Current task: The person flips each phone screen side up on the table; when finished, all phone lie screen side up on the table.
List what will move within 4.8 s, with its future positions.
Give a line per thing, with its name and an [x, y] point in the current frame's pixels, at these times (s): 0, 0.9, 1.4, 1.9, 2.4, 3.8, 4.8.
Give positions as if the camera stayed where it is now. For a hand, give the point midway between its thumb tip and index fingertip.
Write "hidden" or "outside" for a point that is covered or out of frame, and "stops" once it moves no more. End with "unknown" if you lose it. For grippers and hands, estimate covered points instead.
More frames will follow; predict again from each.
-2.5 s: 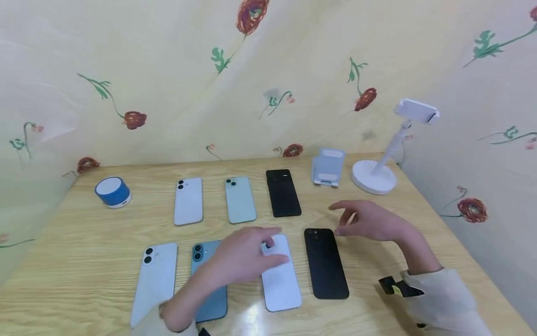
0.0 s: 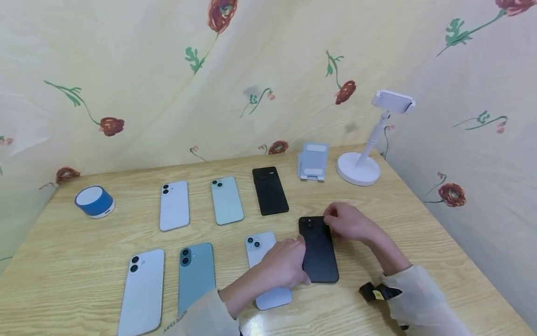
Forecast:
black phone: [319, 249] [318, 246] [316, 241] [314, 241] [311, 241] [308, 245] [316, 243]
left hand: [314, 259] [324, 259] [332, 246] [329, 235] [322, 231] [307, 243] [312, 244]
right hand: [334, 220] [336, 219] [329, 217] [322, 221] [318, 227] [319, 228] [329, 228]

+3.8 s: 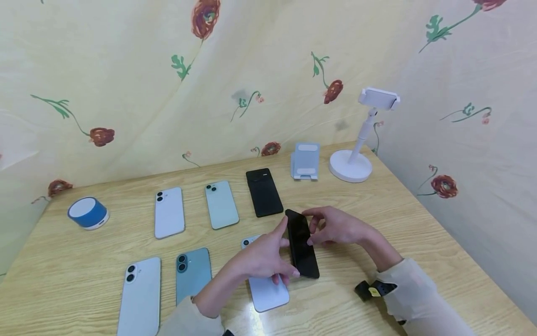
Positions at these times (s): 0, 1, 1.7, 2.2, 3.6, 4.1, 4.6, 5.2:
black phone: [302, 244] [310, 242] [313, 242] [315, 243] stops
left hand: [301, 242] [306, 243] [309, 244] [312, 242] [257, 266] [259, 267] [259, 274] [260, 272]
right hand: [314, 227] [323, 226] [328, 226] [329, 225] [282, 239] [279, 244] [279, 243] [281, 234]

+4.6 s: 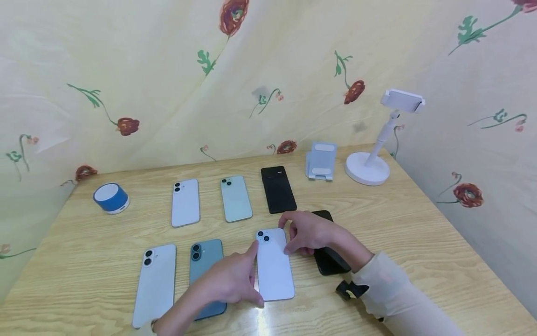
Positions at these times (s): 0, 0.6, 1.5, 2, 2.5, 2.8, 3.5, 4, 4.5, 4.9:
pale blue-white phone with diagonal cameras: [274, 264] [274, 263] [274, 261] [274, 260] [272, 258] [270, 258] [269, 258] [270, 258] [267, 255] [265, 254]
left hand: [269, 270] [270, 268] [270, 268] [277, 262] [278, 252] [280, 248] [280, 247] [282, 244] [276, 235] [276, 235]
right hand: [291, 241] [293, 232] [293, 231] [293, 231] [290, 229] [289, 228] [285, 227] [284, 227] [281, 231] [281, 233]

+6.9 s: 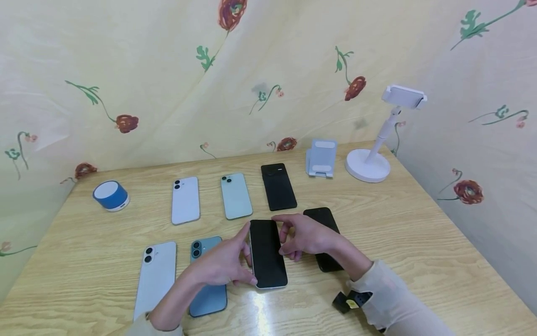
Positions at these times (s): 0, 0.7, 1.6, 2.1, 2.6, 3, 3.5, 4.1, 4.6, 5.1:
left hand: [263, 248] [264, 249] [261, 250] [218, 255] [196, 274] [197, 285] [200, 283] [202, 283] [203, 281] [207, 281]
right hand: [284, 235] [285, 234] [286, 230] [264, 222] [232, 233] [230, 239] stops

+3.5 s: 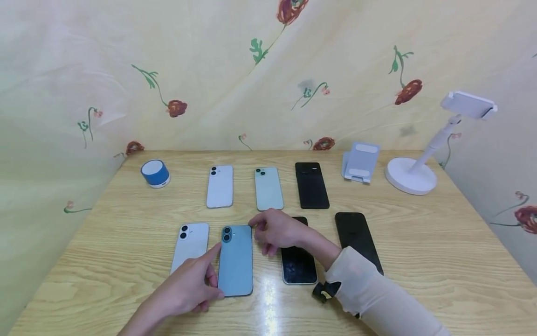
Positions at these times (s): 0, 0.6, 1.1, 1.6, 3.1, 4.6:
left hand: [230, 270] [231, 270] [232, 269] [236, 268] [253, 250] [249, 240]

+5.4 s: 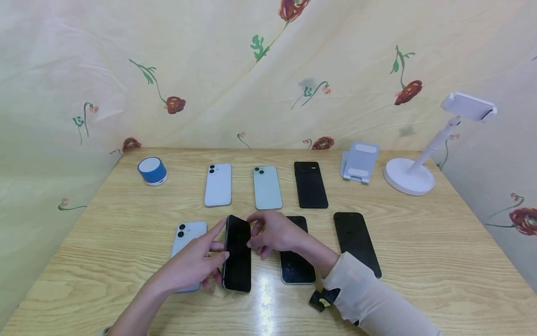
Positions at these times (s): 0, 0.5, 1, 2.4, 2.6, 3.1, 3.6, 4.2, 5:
left hand: [236, 235] [237, 241] [235, 248] [236, 246] [236, 246] [213, 243] [191, 253] [183, 263] [181, 267]
right hand: [255, 234] [259, 232] [261, 230] [260, 231] [260, 231] [256, 218] [233, 212] [214, 217] [212, 226]

